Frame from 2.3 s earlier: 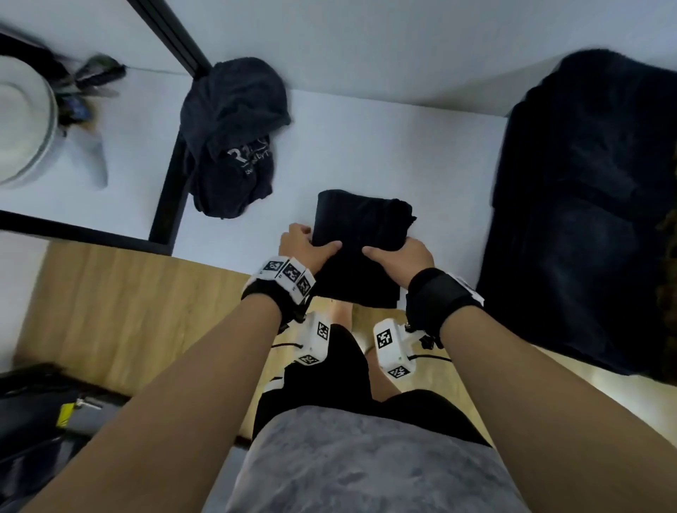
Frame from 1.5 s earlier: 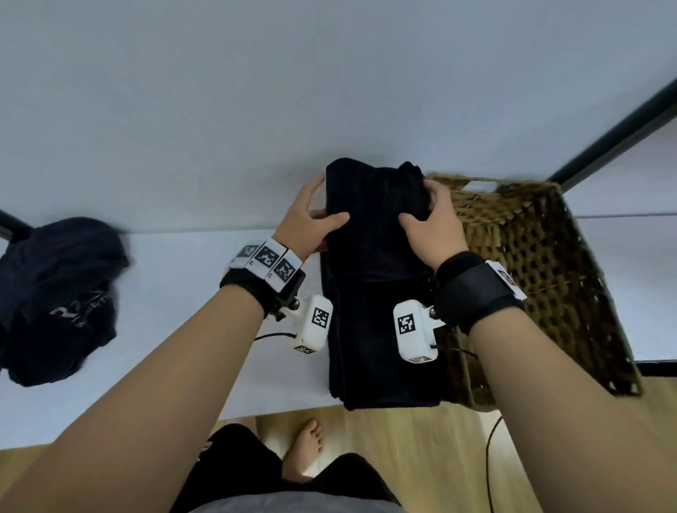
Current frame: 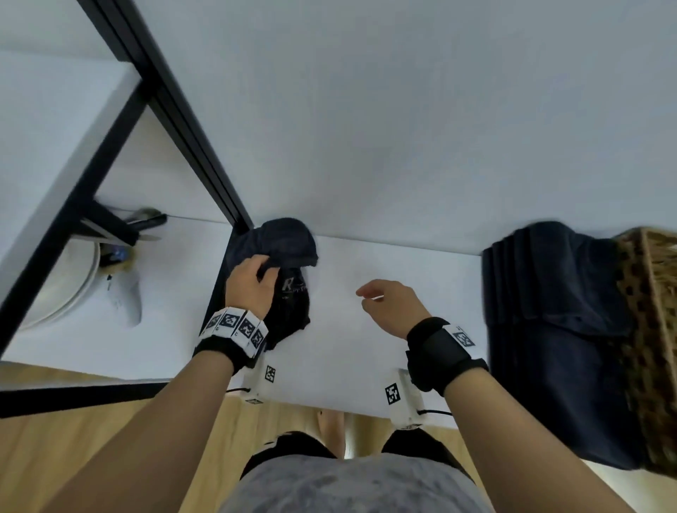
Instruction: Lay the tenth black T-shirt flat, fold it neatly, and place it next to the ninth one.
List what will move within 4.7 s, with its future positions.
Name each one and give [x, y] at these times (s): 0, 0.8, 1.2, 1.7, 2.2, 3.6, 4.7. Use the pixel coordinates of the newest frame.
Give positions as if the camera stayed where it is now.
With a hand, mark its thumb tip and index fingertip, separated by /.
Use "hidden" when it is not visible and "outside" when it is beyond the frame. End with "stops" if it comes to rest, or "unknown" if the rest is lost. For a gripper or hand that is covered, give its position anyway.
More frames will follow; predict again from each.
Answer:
black T-shirt: [279, 277] outside outside outside [408, 448] [390, 329] [381, 326]

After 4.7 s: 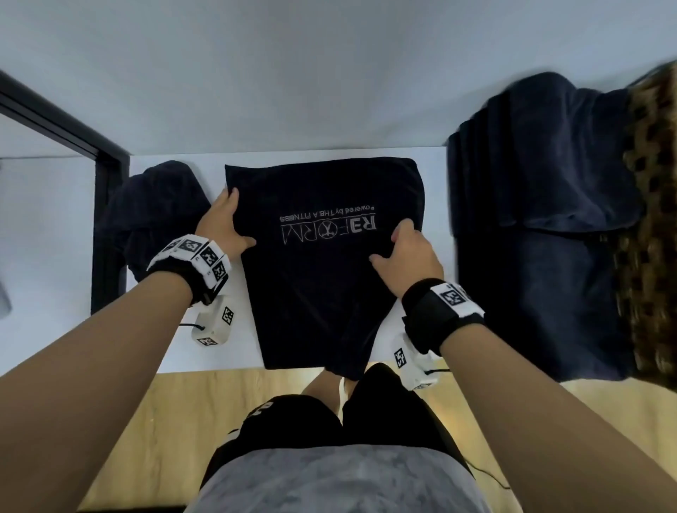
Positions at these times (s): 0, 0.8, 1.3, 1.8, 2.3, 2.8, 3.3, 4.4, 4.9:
black T-shirt: [326, 259] [325, 258] [329, 260] [332, 264] [332, 254] [330, 255] [331, 262] [335, 276] [336, 279]
left hand: [255, 241]/[231, 187] [300, 289]/[304, 219] [300, 290]/[303, 218] [301, 290]/[304, 217] [276, 282]/[278, 203] [261, 260]/[267, 197] [243, 311]/[247, 295] [224, 369]/[228, 368] [254, 367]/[235, 366]
right hand: [377, 255]/[397, 236] [386, 288]/[404, 272] [386, 316]/[393, 314] [425, 327]/[436, 302] [388, 245]/[405, 213] [404, 281]/[406, 263] [406, 358]/[425, 359] [423, 364]/[426, 363] [425, 361]/[427, 361]

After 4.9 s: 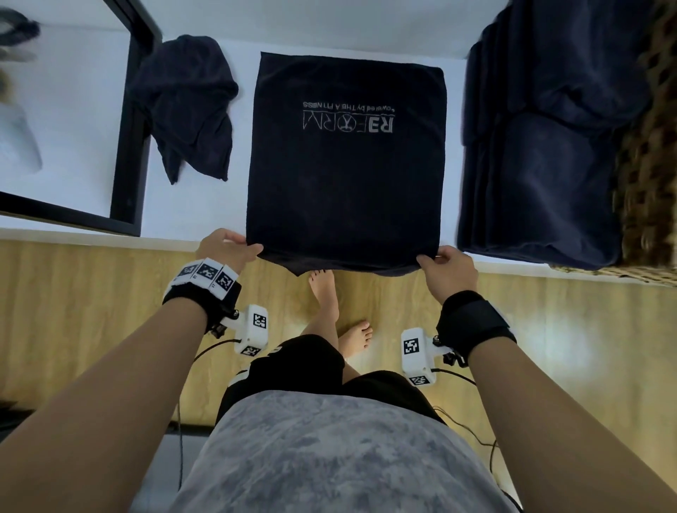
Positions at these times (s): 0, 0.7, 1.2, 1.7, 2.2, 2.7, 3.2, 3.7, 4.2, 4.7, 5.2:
black T-shirt: [347, 164] [343, 151] [343, 154] [344, 162] [344, 188] [345, 127] [344, 106] [339, 123] [346, 118] [350, 85] hidden
left hand: [260, 244]/[243, 242] [233, 93]/[236, 82] [253, 180]/[245, 180] [256, 265]/[245, 255] [250, 256]/[245, 256] [236, 183]/[241, 137] [251, 36]/[246, 57] [275, 61]/[271, 57] [285, 82]/[285, 75] [214, 22]/[204, 16] unknown
right hand: [422, 253]/[423, 255] [460, 119]/[447, 107] [425, 214]/[428, 209] [410, 264]/[419, 267] [425, 261]/[438, 263] [453, 193]/[442, 159] [453, 67]/[445, 84] [426, 77]/[430, 80] [442, 67]/[435, 76] [497, 55]/[496, 49] unknown

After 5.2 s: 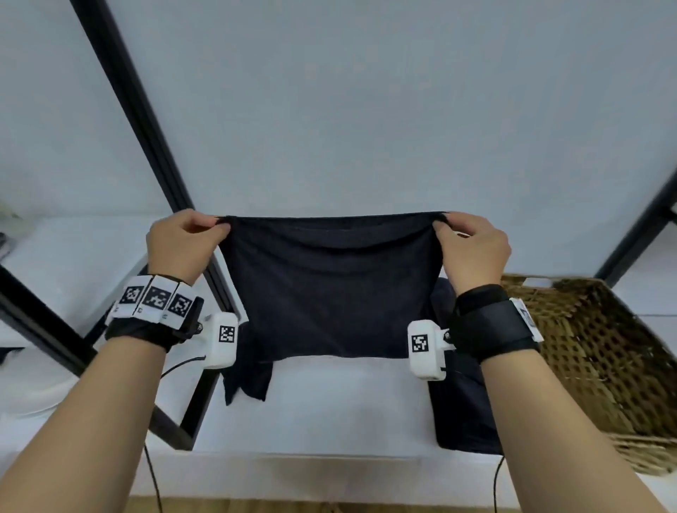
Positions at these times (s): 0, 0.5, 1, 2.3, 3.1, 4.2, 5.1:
black T-shirt: [331, 286] [336, 306] [340, 282] [340, 387] [341, 390] [343, 383] [340, 390]
left hand: [227, 223]/[223, 220] [232, 242]/[235, 230] [259, 254]/[261, 253] [278, 388]/[280, 385] [309, 376]/[303, 350] [291, 358]/[290, 352] [297, 378]/[288, 382]
right hand: [439, 220]/[437, 214] [442, 231]/[442, 221] [420, 251]/[419, 241] [396, 382]/[402, 373] [382, 362]/[386, 348] [395, 361]/[402, 358] [384, 387]/[394, 371]

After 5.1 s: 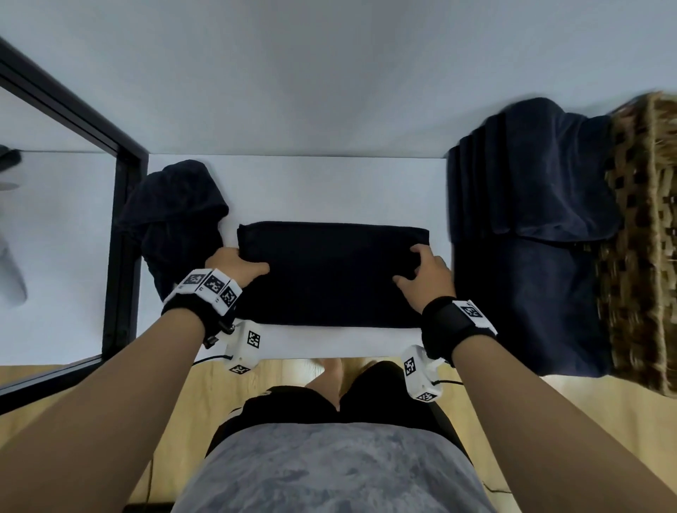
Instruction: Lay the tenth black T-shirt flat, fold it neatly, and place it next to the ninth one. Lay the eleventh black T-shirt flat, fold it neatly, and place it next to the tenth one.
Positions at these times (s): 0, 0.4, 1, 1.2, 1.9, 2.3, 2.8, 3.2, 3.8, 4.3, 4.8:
black T-shirt: [331, 274] [328, 294] [340, 294] [335, 294] [630, 325] [616, 330] [600, 320] [605, 351] stops
black T-shirt: [177, 222] [177, 222] [177, 222] [177, 222] [177, 222] [177, 222] [177, 222] [177, 222] [183, 214] [215, 232] [371, 366]
left hand: [267, 265]/[254, 270] [316, 282]/[301, 267] [317, 288]/[304, 280] [312, 293]/[283, 286] [568, 298]/[524, 278] [562, 297]/[511, 250] [542, 290]/[530, 249] [281, 267]/[288, 265] [197, 255]/[171, 247] [207, 190]/[214, 187] unknown
right hand: [395, 276]/[410, 250] [362, 294]/[356, 268] [365, 284]/[370, 285] [345, 291]/[353, 289] [639, 308]/outside [617, 321]/[631, 284] [577, 303]/[581, 270] [395, 277]/[386, 269] [316, 288]/[311, 285] [332, 278]/[319, 273] [423, 323]/[410, 262]

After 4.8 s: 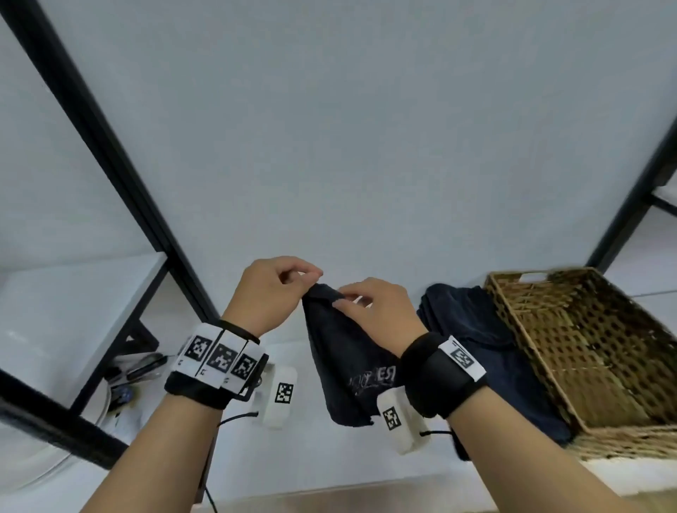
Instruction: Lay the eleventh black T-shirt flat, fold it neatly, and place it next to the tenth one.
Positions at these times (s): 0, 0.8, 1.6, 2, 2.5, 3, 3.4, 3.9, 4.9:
black T-shirt: [347, 360] [334, 379] [317, 395] [320, 444] [305, 434] [305, 440] [344, 465] [337, 381] [336, 416]
left hand: [313, 272]/[321, 275] [285, 218]/[296, 220] [266, 268]/[260, 267] [267, 371]/[264, 369] [263, 364]/[261, 363] [247, 372]/[246, 370] [273, 464]/[280, 466] [263, 349]/[269, 329] [276, 445]/[272, 447]
right hand: [336, 300]/[334, 294] [331, 290]/[338, 275] [390, 391]/[359, 395] [405, 430]/[400, 434] [365, 447]/[363, 459] [376, 429]/[373, 430] [415, 415]/[409, 422] [400, 325]/[390, 320] [411, 426]/[392, 417]

